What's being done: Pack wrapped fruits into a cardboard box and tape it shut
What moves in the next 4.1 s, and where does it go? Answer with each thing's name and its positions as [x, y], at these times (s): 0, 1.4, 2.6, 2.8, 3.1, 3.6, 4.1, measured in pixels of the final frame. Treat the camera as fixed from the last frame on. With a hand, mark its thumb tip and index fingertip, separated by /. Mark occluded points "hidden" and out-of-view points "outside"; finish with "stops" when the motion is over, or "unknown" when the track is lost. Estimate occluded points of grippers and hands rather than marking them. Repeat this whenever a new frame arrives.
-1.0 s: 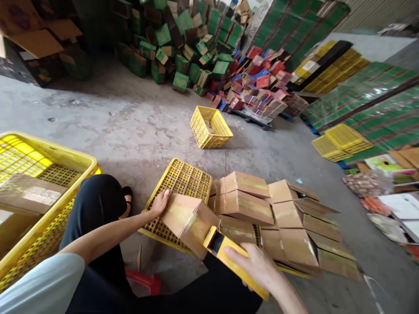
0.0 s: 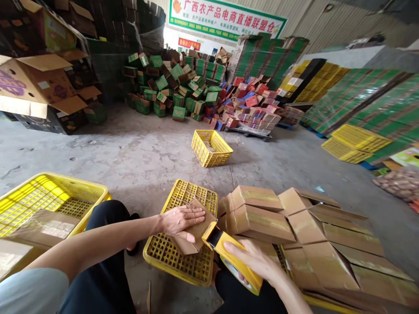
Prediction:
small brown cardboard box: [193, 230] [199, 226] [191, 229] [191, 229] [184, 224] [173, 215] [171, 214]
yellow tape dispenser: [232, 257] [234, 268] [242, 284] [234, 279] [214, 259] [188, 235] [186, 230]
left hand: [193, 244]/[206, 220] [198, 259]/[212, 230] [199, 250]/[212, 228] [201, 227]/[207, 209] [192, 208]/[196, 195] [168, 194]/[172, 183] [170, 200]/[167, 183]
right hand: [223, 240]/[228, 254] [231, 255]/[232, 266] [238, 269]/[240, 280] [229, 263]/[232, 277] [211, 243]/[214, 256] [184, 225]/[187, 233] [182, 219]/[185, 227]

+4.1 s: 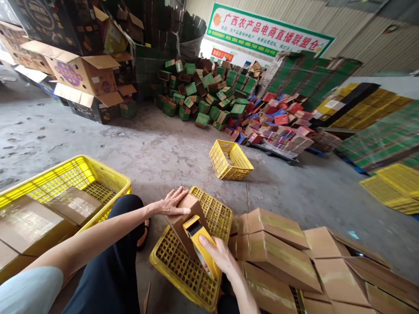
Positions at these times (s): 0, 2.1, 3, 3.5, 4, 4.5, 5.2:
small brown cardboard box: [187, 224] [188, 246] stops
yellow tape dispenser: [202, 247] [201, 264] [195, 241] [201, 245] [200, 246] [202, 247] [207, 254]
left hand: [189, 209]/[187, 190] [176, 205]/[180, 215] [174, 224]/[181, 216] [176, 226]/[182, 215] [178, 242]/[185, 223] [179, 245]/[184, 221] [183, 248]/[192, 231]
right hand: [200, 234]/[201, 243] [197, 254]/[202, 266] [189, 230]/[194, 243] [195, 235]/[200, 248] [195, 236]/[198, 249] [196, 238]/[201, 250] [202, 247]/[210, 256]

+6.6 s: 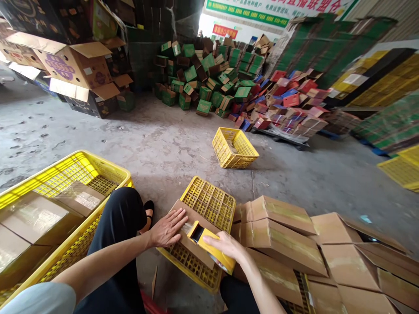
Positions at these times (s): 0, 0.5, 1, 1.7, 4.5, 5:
yellow tape dispenser: [212, 246] [210, 246] [210, 247] [217, 252] [228, 264] [227, 265]
left hand: [181, 235]/[188, 217] [184, 240]/[192, 222] [184, 241]/[192, 222] [185, 242]/[192, 221] [187, 268]/[200, 236] [195, 276]/[207, 240]
right hand: [204, 237]/[211, 249] [204, 237]/[210, 249] [204, 239]/[210, 249] [208, 242]/[215, 253] [224, 253]/[229, 262] [222, 255]/[227, 263]

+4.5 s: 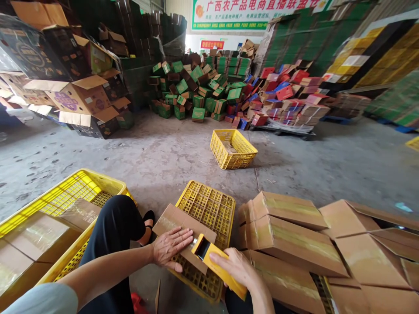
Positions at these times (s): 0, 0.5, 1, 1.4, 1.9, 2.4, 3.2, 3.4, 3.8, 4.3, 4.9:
yellow tape dispenser: [219, 264] [219, 266] [218, 268] [224, 270] [223, 273] [226, 274] [228, 274] [228, 274] [242, 291] [241, 291] [245, 292]
left hand: [180, 274]/[192, 238] [188, 283]/[199, 242] [187, 281]/[198, 241] [188, 282]/[199, 242] [188, 288]/[202, 247] [188, 285]/[201, 246] [195, 285]/[206, 245] [194, 284]/[204, 245] [195, 282]/[199, 236] unknown
right hand: [214, 253]/[221, 263] [212, 255]/[220, 264] [214, 256]/[222, 267] [217, 258]/[226, 271] [216, 261]/[224, 271] [221, 262]/[230, 275] [220, 261]/[231, 275] [221, 263]/[233, 277] [234, 275]/[248, 291] [233, 274]/[251, 292] [236, 276]/[258, 296]

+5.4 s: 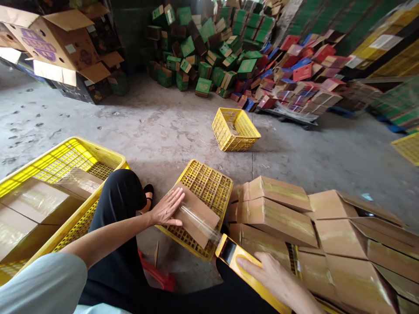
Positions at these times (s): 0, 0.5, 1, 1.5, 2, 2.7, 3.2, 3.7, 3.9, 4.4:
yellow tape dispenser: [249, 270] [245, 267] [253, 271] [249, 272] [244, 267] [240, 265] [240, 265] [230, 260] [232, 261] [240, 267]
left hand: [182, 227]/[186, 195] [180, 223]/[183, 192] [181, 225]/[184, 192] [180, 226]/[185, 195] [176, 228]/[187, 205] [183, 222]/[185, 194] [193, 247]/[208, 224] [194, 249]/[210, 223] [197, 248]/[212, 226] unknown
right hand: [241, 255]/[256, 272] [235, 254]/[264, 274] [245, 256]/[259, 272] [239, 255]/[255, 269] [234, 252]/[246, 263] [230, 252]/[242, 261] [231, 253]/[240, 262] [224, 249]/[229, 259] [227, 251]/[231, 262] [237, 257]/[238, 267]

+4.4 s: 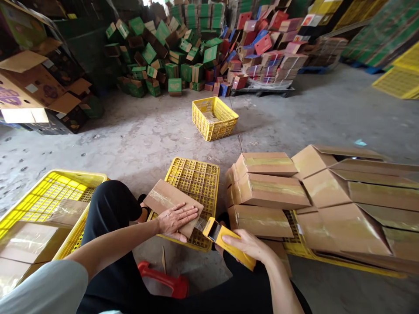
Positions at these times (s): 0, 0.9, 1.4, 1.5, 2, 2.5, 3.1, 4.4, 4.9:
small brown cardboard box: [175, 208] [178, 208] [174, 216] [182, 221] [162, 217] [159, 219] [165, 217] [170, 218] [170, 220]
yellow tape dispenser: [229, 243] [217, 237] [206, 238] [209, 243] [181, 218] [183, 218] [194, 222] [203, 238] [214, 248]
right hand: [223, 235]/[229, 244] [209, 228]/[216, 240] [199, 229]/[215, 240] [200, 230]/[222, 242] [172, 210]/[188, 221] [169, 206]/[187, 219] [180, 210]/[198, 222] [189, 223]/[207, 234] [200, 231]/[218, 241]

